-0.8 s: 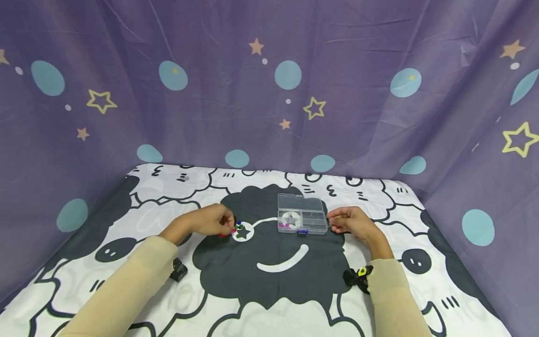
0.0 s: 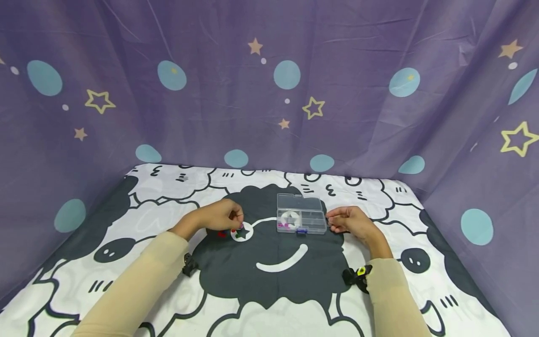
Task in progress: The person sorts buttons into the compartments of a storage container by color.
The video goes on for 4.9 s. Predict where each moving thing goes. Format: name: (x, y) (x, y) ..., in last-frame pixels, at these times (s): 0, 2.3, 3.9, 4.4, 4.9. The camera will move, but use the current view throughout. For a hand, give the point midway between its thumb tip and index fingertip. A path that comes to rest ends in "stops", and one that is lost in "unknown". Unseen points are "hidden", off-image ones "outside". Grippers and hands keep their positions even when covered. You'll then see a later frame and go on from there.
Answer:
pink button: (242, 227) (278, 223) stops
left hand: (234, 227) (272, 221) (226, 216) (224, 218) (222, 219)

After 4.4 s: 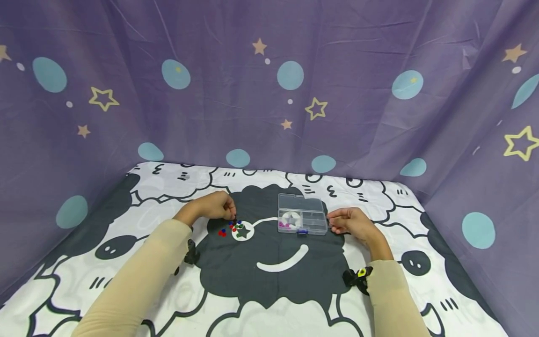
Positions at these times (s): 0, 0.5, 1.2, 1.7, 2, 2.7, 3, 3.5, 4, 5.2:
black button: (233, 219) (232, 218) (234, 216) (236, 215) (239, 214) (249, 212) (256, 211) (271, 214) (285, 219) (306, 220)
left hand: (225, 217) (223, 218) (224, 216) (228, 216) (231, 215) (241, 213) (248, 213) (263, 215) (276, 219) (297, 221)

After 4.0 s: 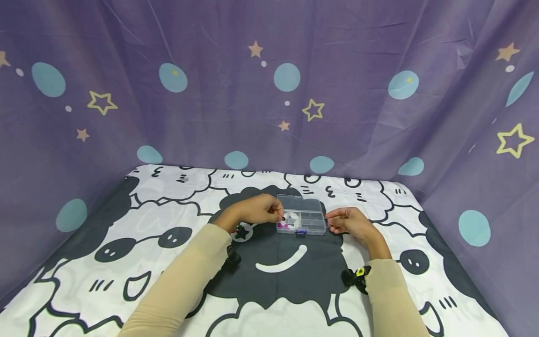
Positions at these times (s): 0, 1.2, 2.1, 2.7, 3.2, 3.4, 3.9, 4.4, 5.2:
black button: (284, 219) (305, 221) (310, 227) stops
left hand: (275, 219) (295, 221) (287, 218) (263, 214) (239, 214) (228, 215) (213, 219) stops

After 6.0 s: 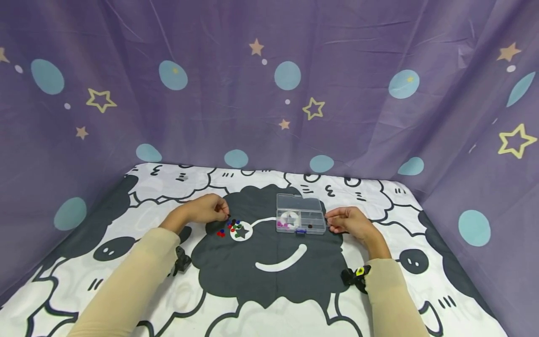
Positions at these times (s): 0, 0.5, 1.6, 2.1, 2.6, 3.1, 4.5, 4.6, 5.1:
black button: (229, 216) (241, 214) (262, 216) (272, 218) (283, 219) (292, 221) (309, 226) stops
left hand: (220, 218) (232, 216) (254, 218) (263, 219) (274, 220) (283, 222) (294, 221) (292, 220) (276, 216)

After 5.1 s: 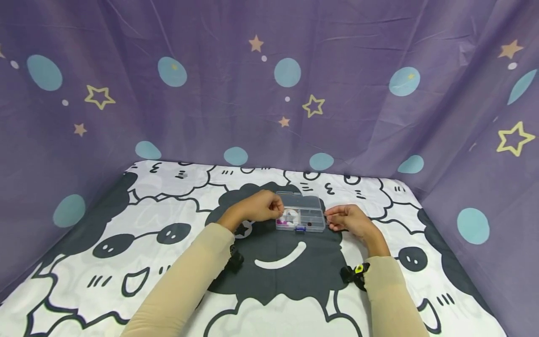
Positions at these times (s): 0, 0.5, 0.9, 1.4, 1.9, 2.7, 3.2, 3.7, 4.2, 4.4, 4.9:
black button: hidden hidden hidden (232, 220) (232, 220) (234, 219) (235, 218) (237, 215) (245, 212) (248, 212) (262, 211)
left hand: (276, 214) (255, 213) (238, 214) (226, 216) (225, 219) (228, 218) (229, 218) (229, 215) (236, 213) (241, 212) (254, 211)

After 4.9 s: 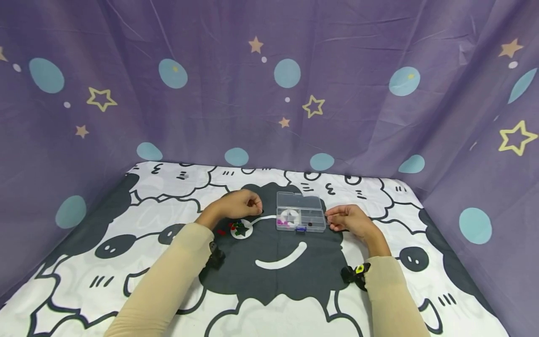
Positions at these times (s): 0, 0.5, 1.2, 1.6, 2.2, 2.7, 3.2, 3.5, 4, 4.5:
black button: (263, 212) (275, 212) (299, 215) (306, 220) stops
left hand: (255, 211) (268, 211) (290, 215) (298, 218) (290, 215) (272, 213) (250, 212) (239, 214) (227, 218) (225, 222)

